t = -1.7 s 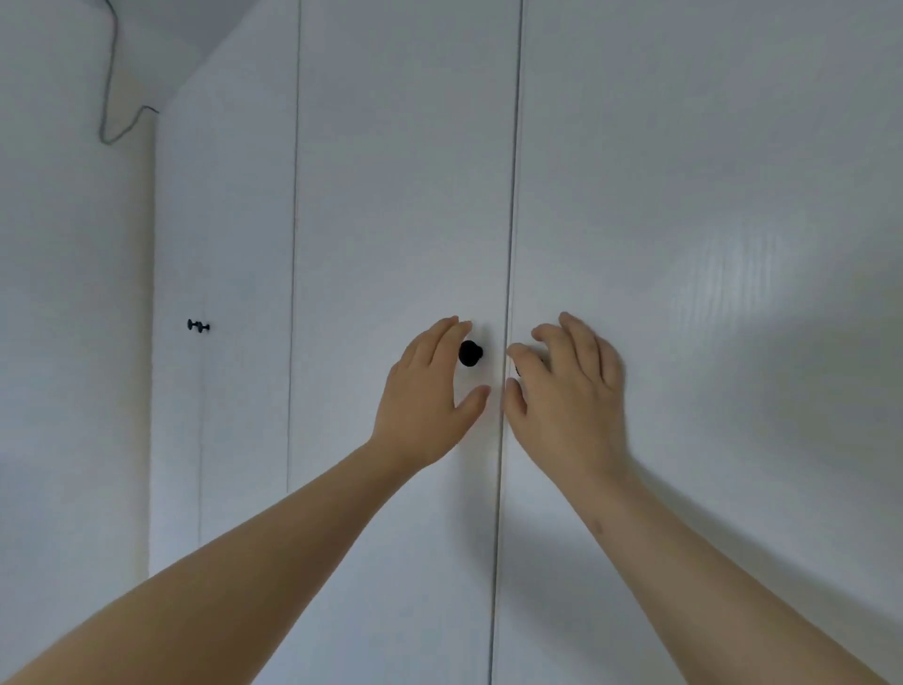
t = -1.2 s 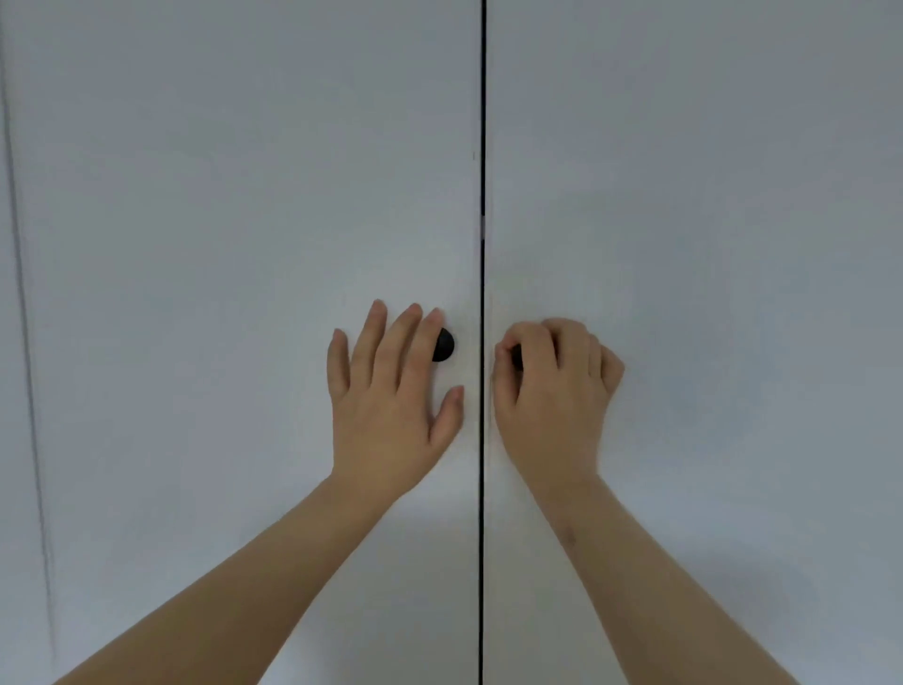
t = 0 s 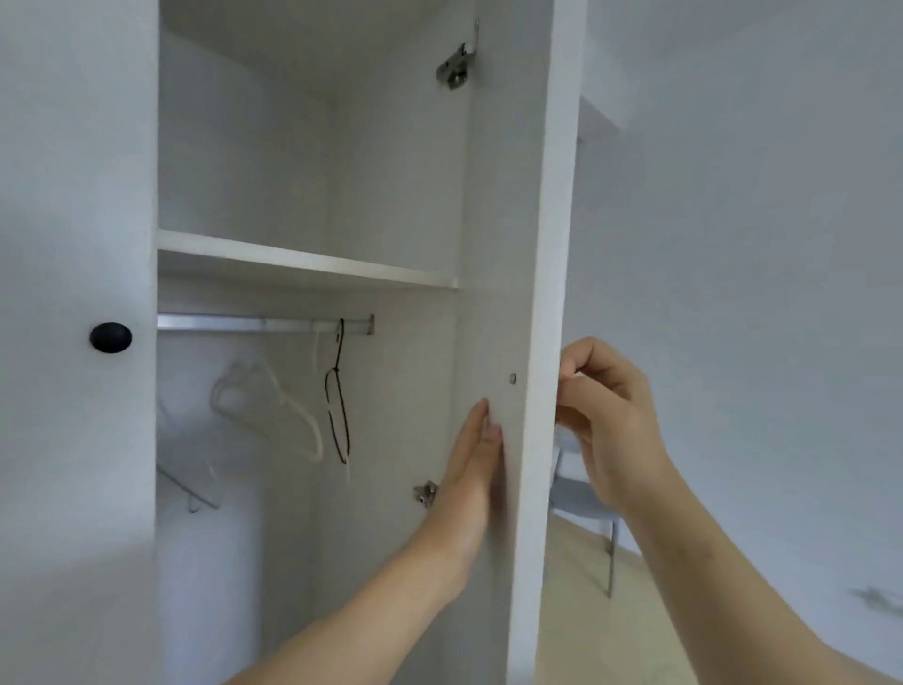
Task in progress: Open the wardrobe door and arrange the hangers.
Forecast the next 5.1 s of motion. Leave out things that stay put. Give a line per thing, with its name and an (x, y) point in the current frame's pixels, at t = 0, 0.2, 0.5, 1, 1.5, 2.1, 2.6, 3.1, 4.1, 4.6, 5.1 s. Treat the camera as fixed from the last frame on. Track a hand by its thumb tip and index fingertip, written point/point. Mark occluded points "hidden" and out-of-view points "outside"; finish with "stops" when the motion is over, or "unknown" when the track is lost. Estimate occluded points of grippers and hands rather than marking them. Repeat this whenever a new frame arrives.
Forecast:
white wardrobe door (right-hinged): (508, 353) (578, 371) (637, 376) (711, 389) (495, 395) stops
white wardrobe door (left-hinged): (73, 353) (73, 353) (73, 353) (73, 353) (73, 353) outside outside hidden hidden hidden hidden
left hand: (502, 417)/(501, 389) (571, 421)/(544, 387) (643, 422)/(592, 387) (684, 464)/(633, 409) (462, 440)/(478, 429) (135, 394)/(132, 319) (129, 348)/(117, 332) outside unknown
right hand: (550, 393)/(552, 390) (643, 388)/(639, 384) (710, 379)/(692, 365) (769, 408)/(746, 379) (530, 403)/(498, 399) (250, 409)/(247, 362) (243, 413)/(239, 373) (92, 413)/(46, 388) unknown

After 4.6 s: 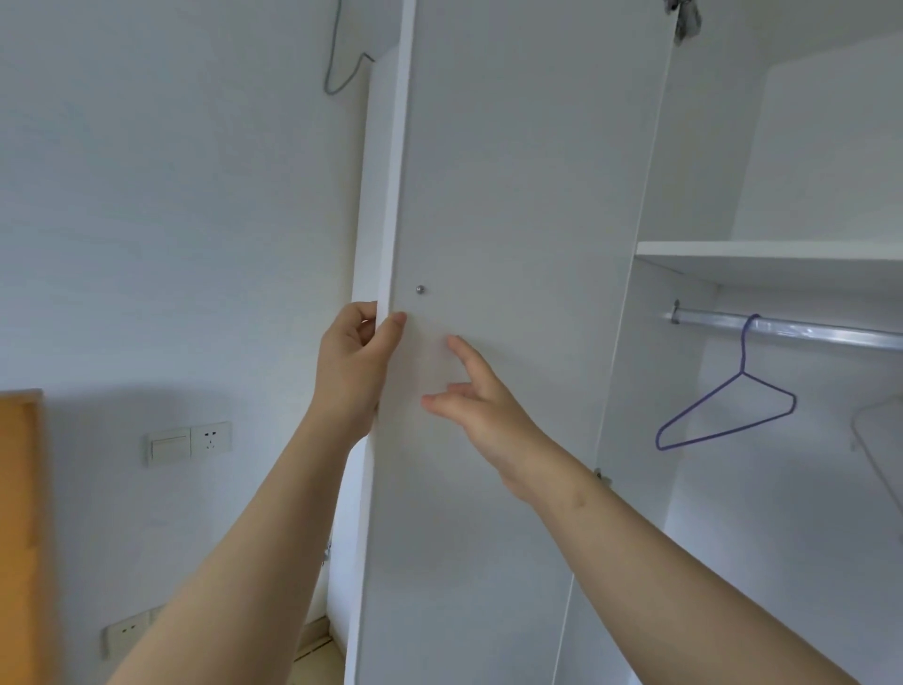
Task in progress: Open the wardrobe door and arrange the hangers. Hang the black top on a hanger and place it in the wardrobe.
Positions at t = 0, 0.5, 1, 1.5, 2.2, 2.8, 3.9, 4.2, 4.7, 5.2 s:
white wardrobe door (left-hinged): (497, 353) (505, 376) (505, 376) hidden hidden hidden hidden hidden hidden hidden
left hand: (411, 302)/(402, 316) (464, 348)/(479, 323) outside/(896, 677) unknown
right hand: (419, 390)/(440, 326) (531, 386)/(542, 345) outside unknown

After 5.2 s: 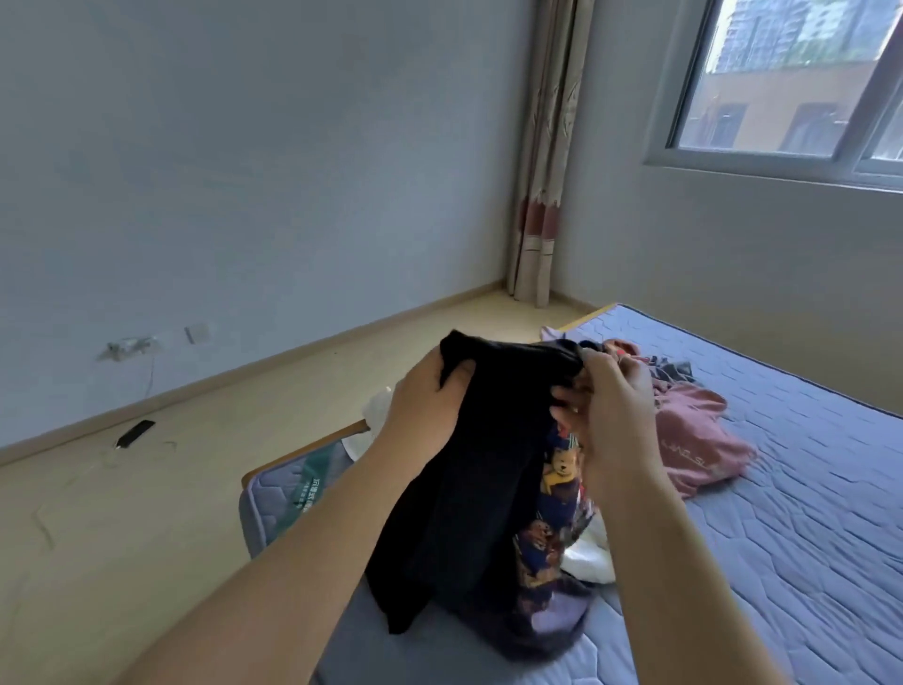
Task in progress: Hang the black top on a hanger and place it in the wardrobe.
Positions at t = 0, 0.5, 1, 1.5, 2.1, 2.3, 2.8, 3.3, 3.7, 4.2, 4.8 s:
black top with colorful bear print: (487, 480) (464, 598) (470, 646) (448, 656) outside outside outside hidden hidden hidden hidden
left hand: (467, 358)/(482, 356) (464, 524)/(476, 516) (424, 546)/(445, 550) (385, 593)/(373, 574) (366, 587)/(362, 607) (302, 633)/(306, 641) outside unknown
right hand: (573, 356)/(582, 355) (506, 551)/(536, 465) (464, 569)/(472, 574) (443, 599)/(425, 611) (406, 607)/(379, 595) (350, 598)/(301, 558) (155, 681)/(178, 676) unknown

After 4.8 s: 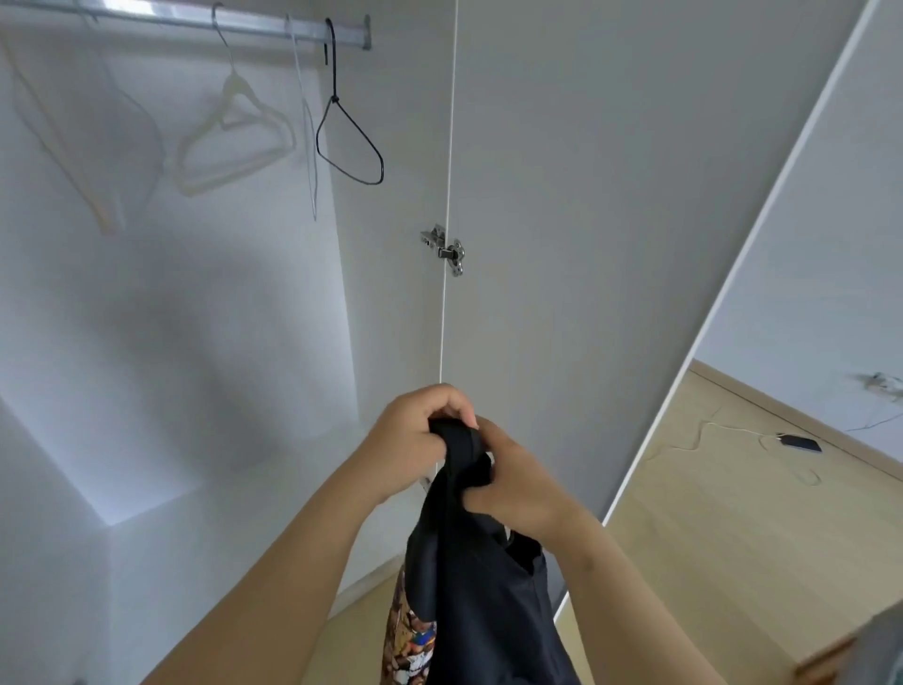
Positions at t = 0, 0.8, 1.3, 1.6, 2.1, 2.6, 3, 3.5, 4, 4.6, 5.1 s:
black top with colorful bear print: (473, 586) (429, 531) (429, 509) (416, 485) (364, 435) (303, 325) (295, 296) (308, 275) (303, 277) (296, 318) (329, 373)
dark purple wire hanger: (346, 138) (346, 138) (346, 138) (346, 138) (346, 138) (346, 138) (346, 138) (333, 132) (345, 128) (350, 145) (376, 261)
left hand: (431, 441)/(472, 426) (358, 454)/(378, 457) (341, 370)/(336, 350) (307, 341)/(311, 321) (274, 312)/(273, 296) (276, 238)/(273, 230) (278, 215)/(276, 214) (278, 205)/(270, 199) (271, 203)/(271, 197) (263, 240)/(261, 237) unknown
right hand: (460, 491)/(443, 421) (481, 392)/(486, 393) (483, 405)/(504, 404) (487, 395)/(514, 382) (451, 372)/(464, 384) (376, 217)/(368, 212) (377, 153)/(376, 132) (366, 159)/(377, 134) (363, 139)/(360, 149) (370, 164)/(374, 175) (403, 299)/(401, 309)

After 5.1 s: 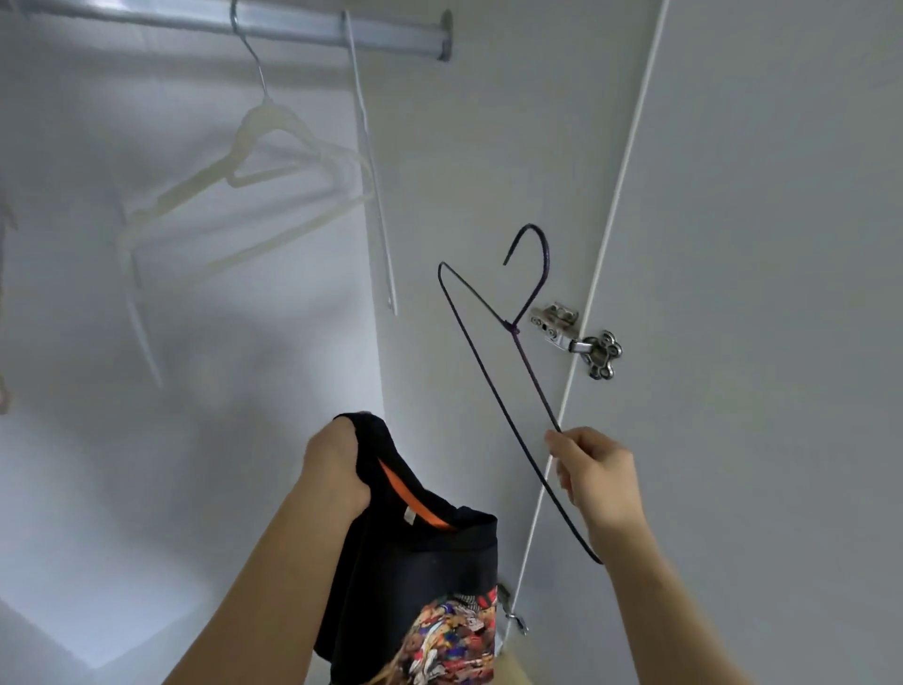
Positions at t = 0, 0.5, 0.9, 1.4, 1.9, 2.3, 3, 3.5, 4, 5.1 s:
black top with colorful bear print: (457, 591) outside outside outside outside outside outside outside outside outside
dark purple wire hanger: (512, 388) (677, 587) outside outside outside outside outside outside (513, 615) (529, 627)
right hand: (545, 436)/(552, 459) (765, 671)/outside outside outside outside outside (889, 663)/outside outside outside (730, 518)/(715, 521)

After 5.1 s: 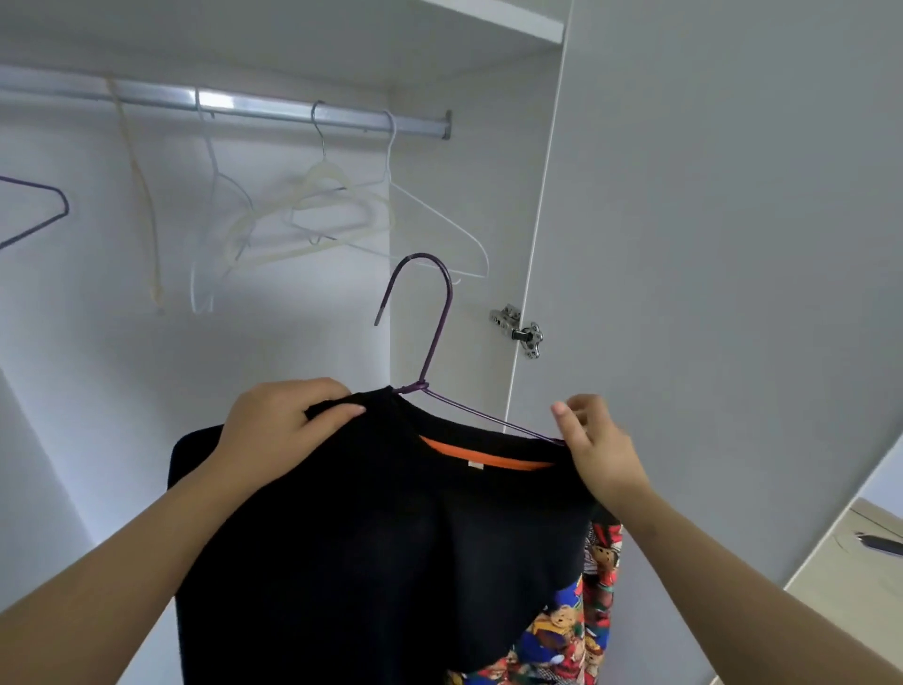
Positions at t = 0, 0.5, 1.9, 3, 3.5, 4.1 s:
black top with colorful bear print: (388, 551) (421, 586) (483, 490) (464, 362) (447, 351) (418, 281)
dark purple wire hanger: (412, 417) (484, 446) (499, 380) (464, 276) (435, 245) (410, 155)
thin white wire hanger: (392, 229) (392, 229) (392, 229) (370, 213) (368, 223) (373, 218)
left hand: (360, 406)/(367, 392) (395, 423)/(381, 430) (413, 344)/(420, 346) (440, 235)/(424, 254) (365, 225)/(377, 211) (383, 217)/(386, 206)
right hand: (551, 404)/(557, 420) (525, 401)/(547, 447) (523, 384)/(548, 411) (506, 322)/(503, 331) (470, 279)/(465, 279) (437, 163)/(438, 162)

